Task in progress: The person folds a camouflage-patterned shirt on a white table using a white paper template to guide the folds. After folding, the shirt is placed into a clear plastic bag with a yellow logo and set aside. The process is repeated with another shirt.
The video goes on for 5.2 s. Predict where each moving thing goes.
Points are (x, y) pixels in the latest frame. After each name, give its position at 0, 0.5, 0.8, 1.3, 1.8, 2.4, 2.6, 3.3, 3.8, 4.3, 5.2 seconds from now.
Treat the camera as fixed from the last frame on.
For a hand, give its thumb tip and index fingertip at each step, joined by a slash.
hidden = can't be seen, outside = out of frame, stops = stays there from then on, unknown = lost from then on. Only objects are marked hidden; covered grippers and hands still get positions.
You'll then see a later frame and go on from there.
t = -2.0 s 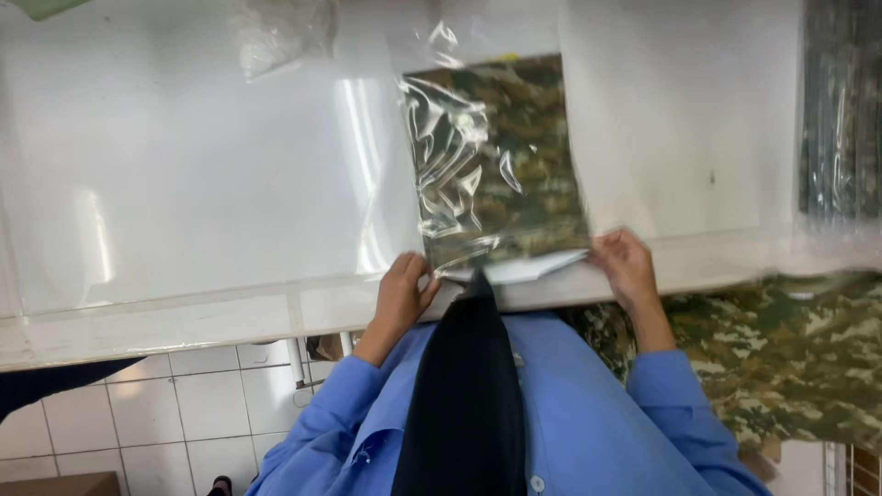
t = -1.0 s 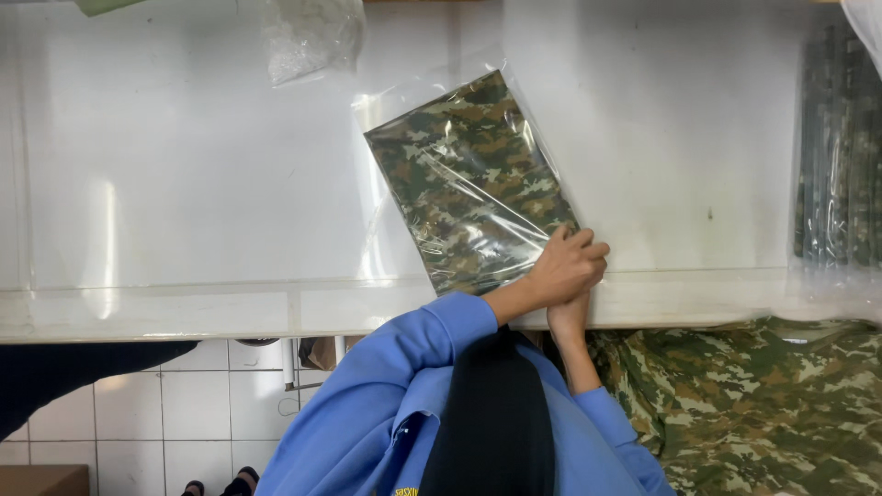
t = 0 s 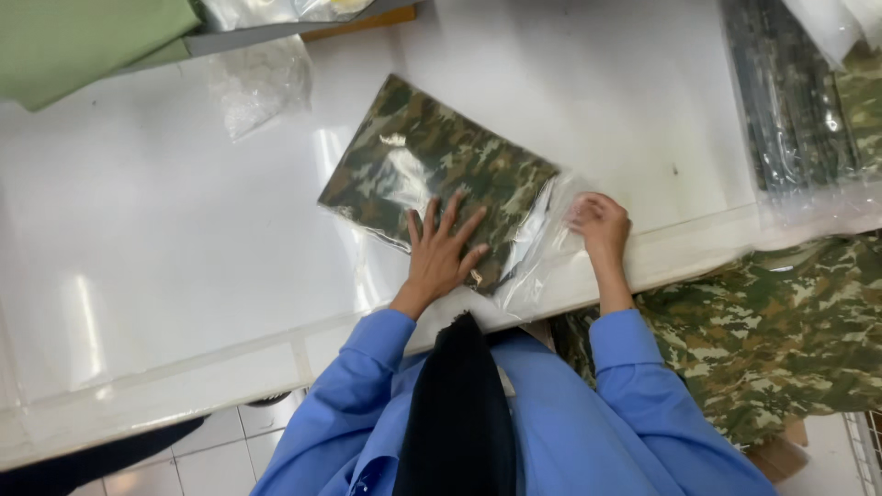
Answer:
folded camouflage shirt in clear plastic bag with yellow logo: (441, 186) (440, 194) (440, 201) (604, 208) outside outside outside outside outside outside outside
stack of empty plastic bags with yellow logos: (841, 21) (841, 21) (841, 21) (841, 21) (841, 21) (841, 21) (841, 21) outside outside outside outside
left hand: (489, 257)/(487, 222) (499, 318)/(510, 285) (448, 295)/(449, 261) (510, 246)/(511, 234) (781, 114)/(810, 138) (872, 47)/(850, 31) (825, 74)/(821, 79) outside outside outside/(865, 50) (830, 177)/(838, 152)
right hand: (587, 208)/(588, 201) (527, 190)/(552, 161) (519, 226)/(531, 222) (689, 254)/(690, 238) outside outside outside outside outside outside outside

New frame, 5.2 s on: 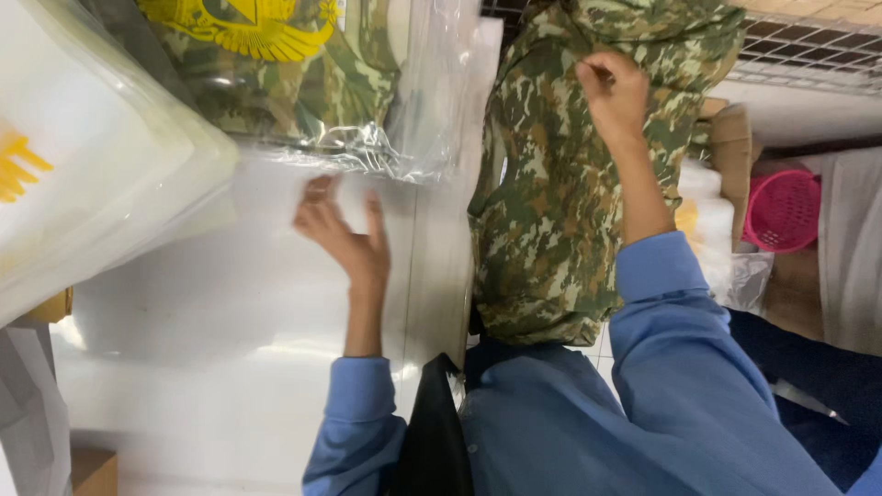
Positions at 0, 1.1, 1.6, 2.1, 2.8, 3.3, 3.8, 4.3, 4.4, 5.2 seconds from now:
camouflage T-shirt: (572, 179) outside outside outside (336, 422) (322, 391) (305, 440) stops
white paper folding template: outside outside outside outside outside outside outside outside outside (297, 487)
left hand: (380, 205)/(352, 190) outside unknown

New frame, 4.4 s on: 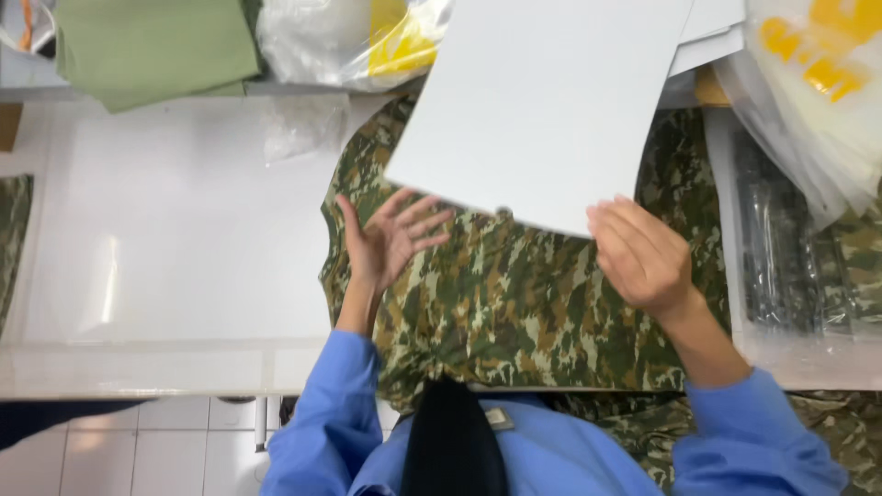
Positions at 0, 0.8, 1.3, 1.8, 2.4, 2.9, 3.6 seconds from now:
camouflage T-shirt: (524, 282) (524, 282) (524, 282) (524, 282) (502, 276) (521, 283) (496, 256)
white paper folding template: (544, 96) (428, 252) (395, 251) stops
left hand: (335, 209)/(419, 191) (332, 318)/(344, 309) (326, 324)/(335, 320) (328, 328)/(332, 324) (306, 327)/(299, 320) (357, 297)/(350, 313) (293, 310)/(287, 323)
right hand: (595, 247)/(589, 230) (520, 268)/(530, 243) (497, 251)/(497, 228) (495, 254)/(507, 231) (490, 333)/(494, 334) (468, 345)/(452, 312) (679, 300)/(686, 294)

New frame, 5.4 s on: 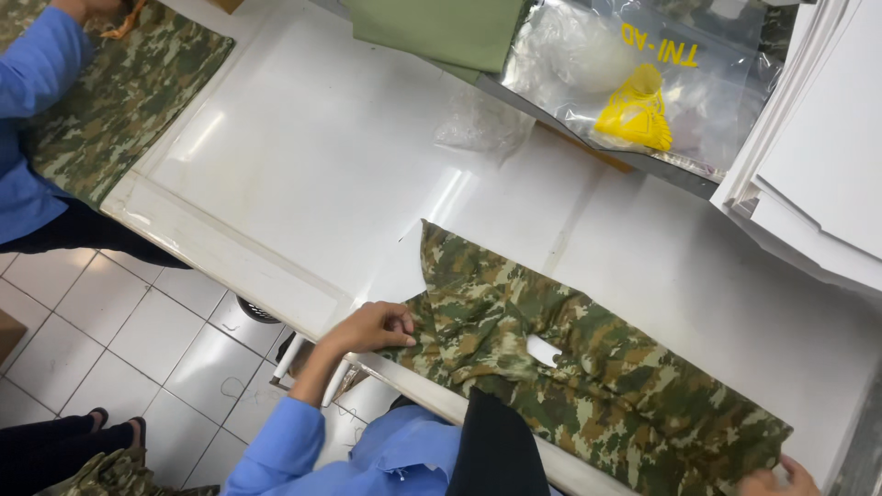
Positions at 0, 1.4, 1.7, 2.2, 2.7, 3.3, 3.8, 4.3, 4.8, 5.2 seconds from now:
camouflage T-shirt: (586, 365) (592, 345) (596, 322) (551, 311) (559, 326) (547, 319) (570, 332) (580, 342) (546, 346) (543, 340)
small clear plastic clip: hidden hidden hidden hidden (413, 233) (394, 238) (437, 252) (485, 268) stops
left hand: (415, 352)/(414, 342) (452, 280)/(453, 285) (450, 273)/(448, 273) (442, 267)/(443, 265) (439, 272)/(433, 261) (435, 267)/(421, 254) (448, 222)/(441, 223) (510, 291)/(517, 259) (518, 302)/(520, 301) (509, 316)/(508, 314)
right hand: (740, 457)/(759, 451) (453, 311)/(456, 287) (485, 181)/(484, 181) (487, 120)/(492, 111) (456, 251)/(447, 242) (436, 246)/(438, 254) (566, 279)/(557, 266) (650, 361)/(662, 350) (623, 385)/(629, 370) (756, 452)/(745, 433)

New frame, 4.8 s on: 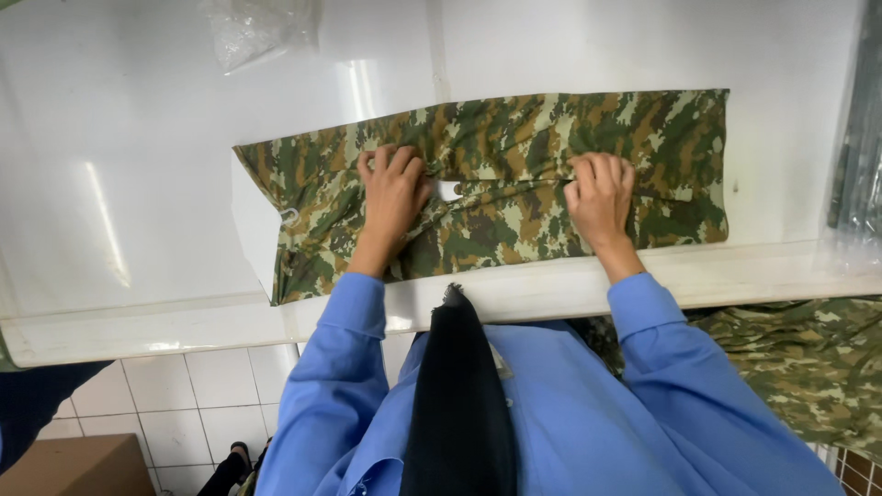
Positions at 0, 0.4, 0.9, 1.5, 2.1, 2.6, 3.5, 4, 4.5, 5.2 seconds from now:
camouflage T-shirt: (496, 190) (496, 191) (494, 205) (570, 175) (407, 200) (358, 182) (352, 200) (347, 191) (370, 197) (386, 204)
left hand: (421, 180)/(420, 181) (425, 200)/(422, 200) (453, 223)/(441, 204) (511, 199)/(507, 184) (428, 276)/(433, 267) (302, 228)/(310, 229) (450, 308)/(449, 302) (441, 298)/(451, 307) (481, 290)/(472, 284) (291, 148)/(267, 144)
right hand: (581, 183)/(577, 166) (742, 163)/(722, 153) (705, 168)/(734, 176) (869, 126)/(849, 137) (289, 232)/(301, 177) (483, 208)/(481, 200) (392, 93)/(397, 73) (381, 62)/(385, 45) (387, 51)/(392, 37) (407, 91)/(412, 83)

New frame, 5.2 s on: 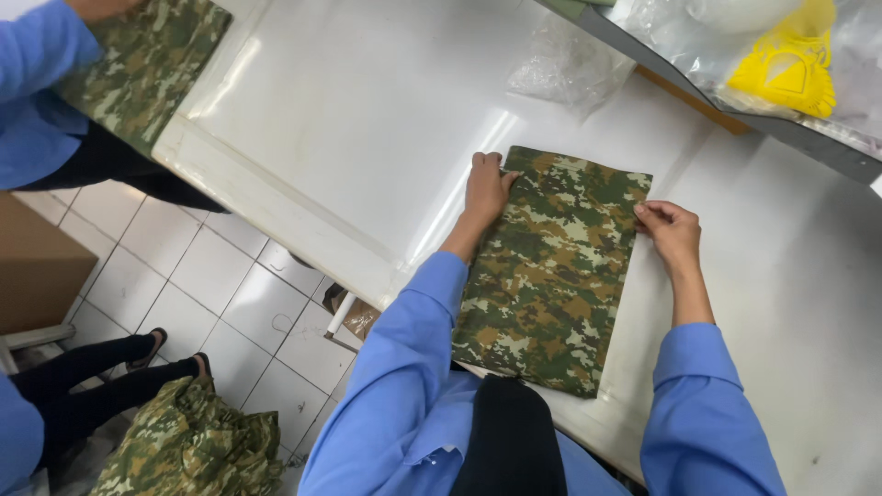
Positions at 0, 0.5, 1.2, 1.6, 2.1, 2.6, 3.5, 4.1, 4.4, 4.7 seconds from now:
camouflage T-shirt: (551, 269) (546, 265) (550, 262) (548, 264) (552, 270) (550, 263) (640, 266) (610, 290) stops
white paper folding template: (554, 255) (554, 255) (554, 255) (554, 255) (554, 255) (550, 258) (624, 278) (607, 297) stops
left hand: (523, 182)/(505, 166) (506, 170)/(497, 166) (509, 172)/(497, 162) (510, 181)/(513, 168) (500, 201)/(501, 197) (508, 163)/(507, 160) (568, 315)/(576, 286) (556, 195)/(564, 191) (576, 178)/(582, 177) (570, 180)/(583, 180)
right hand: (635, 208)/(640, 205) (621, 207)/(628, 207) (633, 205)/(646, 204) (623, 215)/(624, 200) (655, 232)/(656, 224) (638, 185)/(642, 180) (607, 293)/(633, 280) (527, 335)/(529, 332) stops

